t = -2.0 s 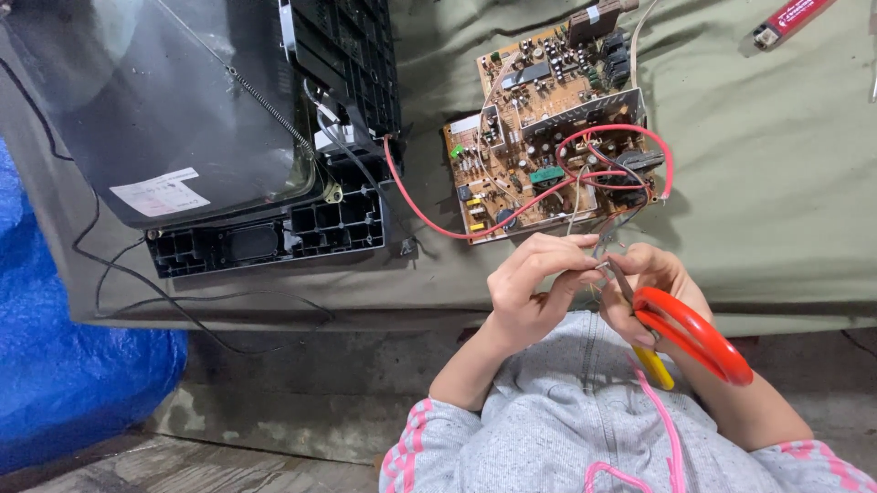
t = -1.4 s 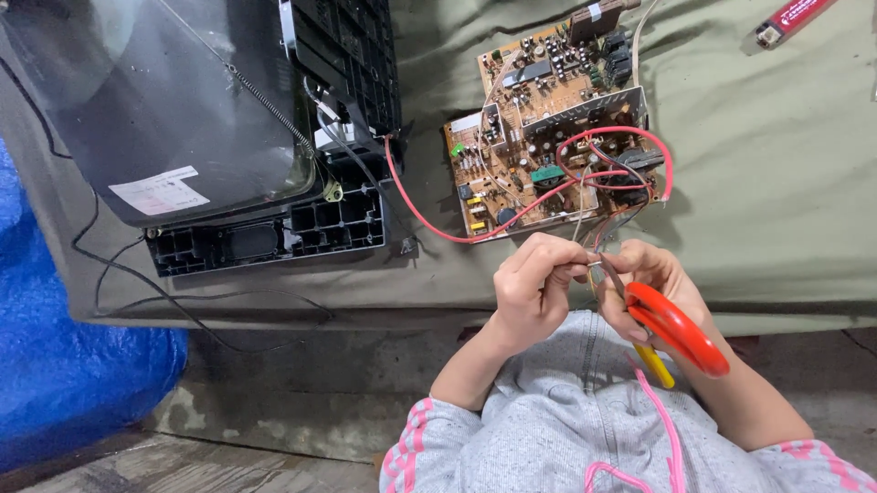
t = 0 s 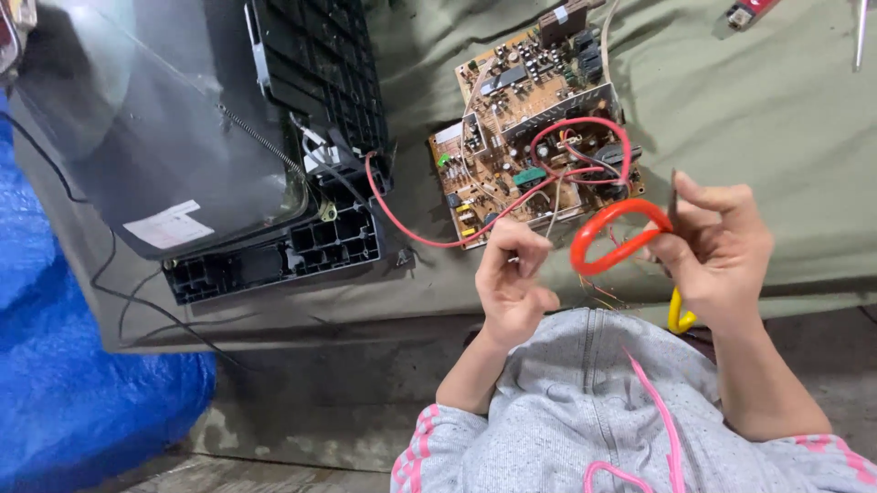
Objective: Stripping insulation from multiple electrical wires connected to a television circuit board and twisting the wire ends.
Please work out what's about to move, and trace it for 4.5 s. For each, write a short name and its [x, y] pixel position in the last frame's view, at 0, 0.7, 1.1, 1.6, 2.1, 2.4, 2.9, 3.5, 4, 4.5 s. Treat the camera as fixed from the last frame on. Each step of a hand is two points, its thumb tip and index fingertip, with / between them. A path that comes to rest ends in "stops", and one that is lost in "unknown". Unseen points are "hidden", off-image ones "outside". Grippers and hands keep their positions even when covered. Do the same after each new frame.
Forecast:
scissors with red and yellow handles: [658, 244] [658, 155] [654, 169] [687, 180] [715, 236] [663, 284] [632, 306] stops
grey-white wire: [552, 220] hidden hidden [622, 206] [600, 187] [594, 187] [573, 200] [565, 201] stops
left hand: [547, 300]/[544, 246] [527, 212]/[539, 210] [520, 231]/[537, 227] [672, 307]/[629, 243] [612, 261]/[616, 244] [597, 243]/[587, 244] [568, 249]/[586, 252] [572, 245]/[581, 248] stops
right hand: [657, 235]/[681, 188] [702, 222]/[734, 212] [659, 202]/[712, 143] [635, 256]/[663, 178] [726, 302]/[650, 243] [641, 304]/[626, 306] [638, 336]/[622, 314] [642, 344]/[616, 295] [645, 342]/[622, 299] [635, 346]/[644, 308]

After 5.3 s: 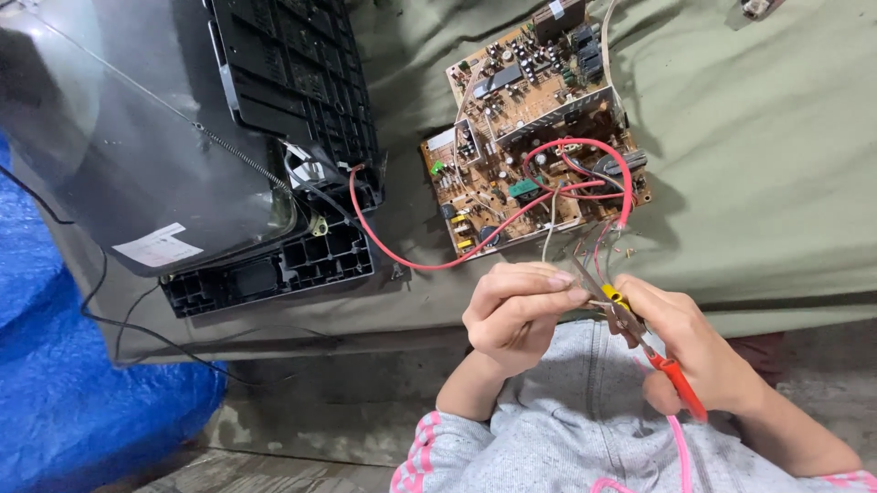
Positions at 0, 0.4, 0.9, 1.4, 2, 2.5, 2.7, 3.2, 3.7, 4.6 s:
scissors with red and yellow handles: [641, 342] [641, 344] [635, 342] [641, 346] [629, 348] [633, 345] [635, 345] [652, 320] [630, 343] [631, 339]
grey-white wire: [548, 240] [541, 243] [535, 243] [536, 243] [531, 244] [530, 244] [530, 245] [537, 244] stops
left hand: [562, 294]/[575, 293] [555, 298]/[567, 297] [540, 305]/[564, 295] [545, 295]/[563, 295] [524, 290]/[556, 295] [528, 290]/[555, 293] [526, 289]/[556, 290] [558, 282]/[550, 283] [566, 292]/[549, 291] [573, 292]/[557, 291]
right hand: [659, 382]/[629, 337] [658, 387]/[625, 342] [652, 394]/[634, 333] [661, 401]/[642, 347] [656, 403]/[630, 340] [657, 407]/[602, 320] [663, 411]/[613, 323] [638, 335]/[631, 334] [609, 360]/[587, 311] [624, 369]/[601, 326]

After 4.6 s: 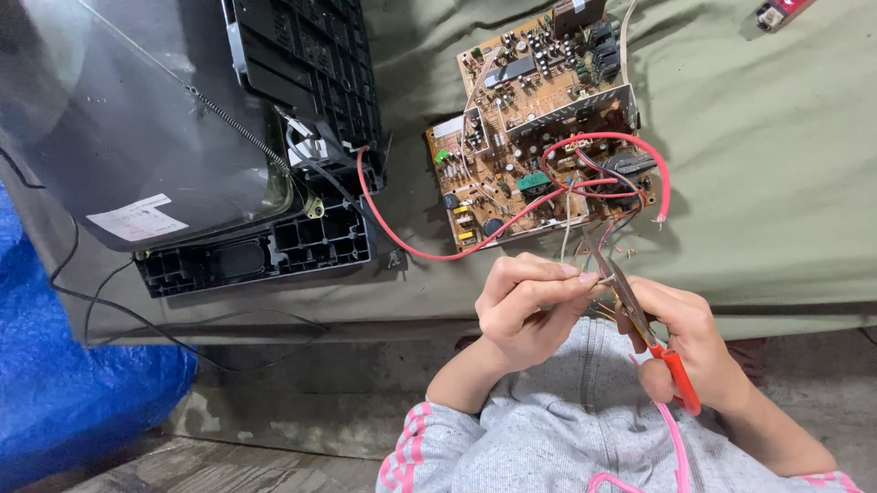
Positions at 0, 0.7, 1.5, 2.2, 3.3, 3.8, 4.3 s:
scissors with red and yellow handles: [648, 336] [649, 331] [639, 338] [794, 292] hidden hidden hidden
grey-white wire: [565, 240] [570, 238] [576, 235] [572, 243] [534, 238] [541, 242] [570, 245]
left hand: [598, 286]/[584, 283] [599, 284]/[585, 281] [573, 280]/[576, 276] [611, 290]/[636, 290] [533, 293]/[534, 292] [541, 292]/[542, 291] [591, 317]/[543, 292]
right hand: [646, 365]/[613, 323] [659, 377]/[641, 348] [638, 360]/[585, 291] [667, 296]/[716, 289] unknown

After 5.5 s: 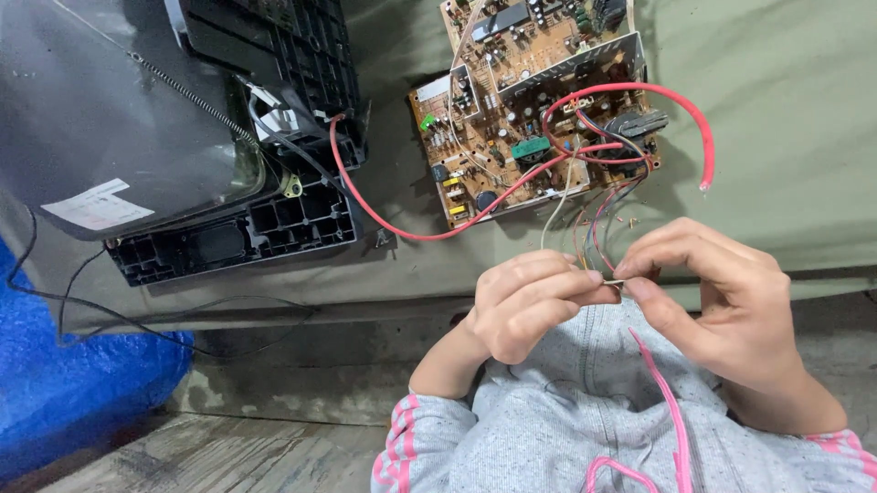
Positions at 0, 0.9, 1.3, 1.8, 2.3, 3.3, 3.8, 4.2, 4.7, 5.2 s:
grey-white wire: [545, 229] [558, 210] [555, 212] [555, 210] [557, 212] [549, 206] [551, 205] [550, 209] [555, 208] [558, 209]
left hand: [611, 298]/[572, 304] [605, 271]/[605, 271] [596, 272]/[599, 269] [571, 253]/[604, 269] [578, 263]/[611, 271] [568, 241]/[593, 263] [592, 256]/[599, 261] [586, 271]/[605, 266] [562, 266]/[598, 277] [582, 274]/[609, 279]
right hand: [630, 278]/[626, 278] [644, 291]/[657, 279] [635, 298]/[651, 283] [635, 296]/[642, 283] [644, 276]/[651, 282] [627, 285]/[638, 281] [623, 292]/[641, 269] [641, 286]/[648, 284] [645, 330]/[653, 306] [635, 316]/[641, 293]

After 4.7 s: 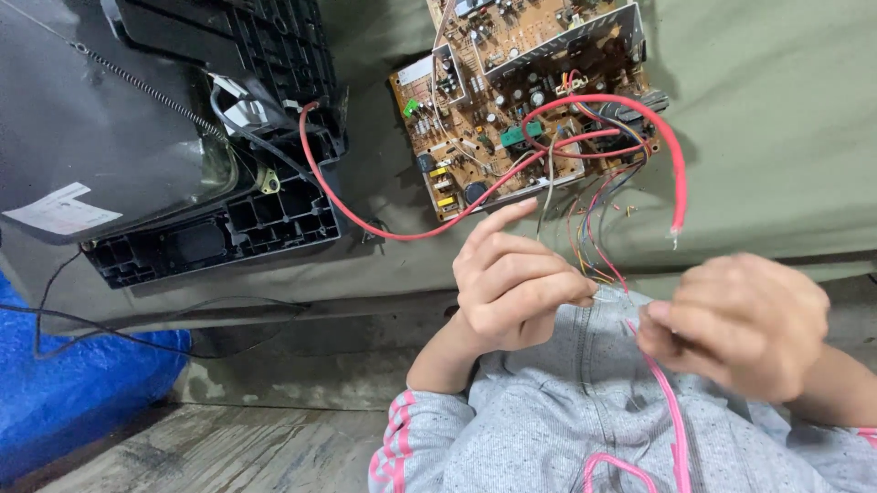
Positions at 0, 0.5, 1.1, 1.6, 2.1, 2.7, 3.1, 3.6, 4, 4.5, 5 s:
grey-white wire: [544, 210] [547, 208] [553, 210] [548, 209] [548, 211] [538, 202] [540, 203] [543, 205] [531, 197] [536, 200] [541, 207]
left hand: [552, 276]/[592, 285] [573, 284]/[604, 287] [579, 290]/[610, 288] [580, 294]/[599, 288] [589, 293]/[598, 289] [585, 276]/[585, 274] [585, 280]/[587, 274] [583, 282]/[590, 274] [578, 266]/[579, 259] [575, 271]/[581, 263] [584, 289]/[605, 280]
right hand: [642, 333]/[651, 308] [632, 321]/[638, 297] [632, 297]/[617, 317] [631, 319]/[651, 299] [618, 299]/[637, 301] [622, 298]/[644, 280] [623, 293]/[633, 286] [626, 286]/[640, 287] [659, 295]/[658, 300] [615, 289]/[629, 272] [628, 284]/[640, 280]

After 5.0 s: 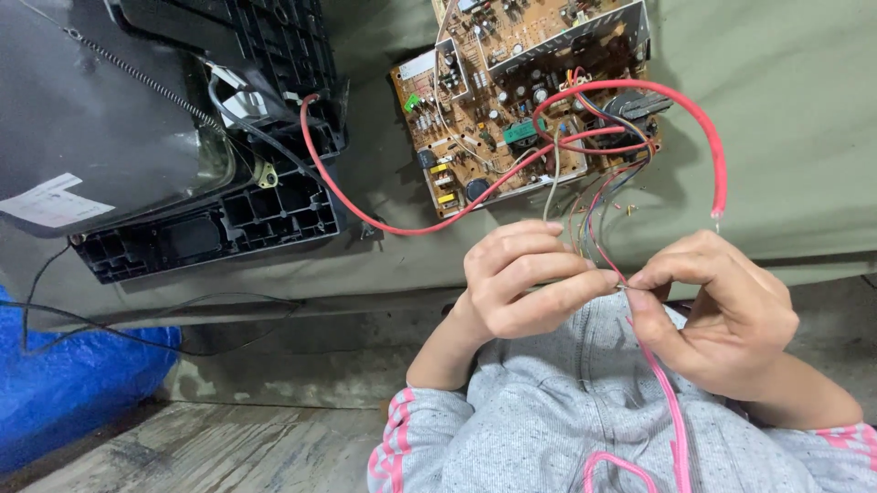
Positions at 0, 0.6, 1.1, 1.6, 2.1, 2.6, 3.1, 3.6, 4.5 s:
grey-white wire: [548, 203] [547, 202] [543, 202] [548, 201] [542, 199] [533, 221] [500, 242] [559, 293] hidden
bunch of thin multicoloured wires: [588, 229] [588, 229] [588, 229] [588, 229] [588, 229] [588, 229] [590, 312] [655, 326] [655, 375]
left hand: [592, 285]/[613, 276] [590, 292]/[609, 278] [598, 286]/[601, 273] [600, 285]/[608, 272] [595, 285]/[601, 267] [585, 310]/[585, 299] [490, 330]/[500, 307] [629, 437]/[613, 387] [523, 409]/[509, 408]
right hand: [634, 281]/[646, 277] [633, 285]/[639, 280] [669, 266]/[675, 266] [631, 282]/[642, 276] [662, 265]/[672, 270] [658, 271]/[649, 258] [540, 299]/[543, 281] [621, 278]/[571, 256] [718, 384]/[645, 323]

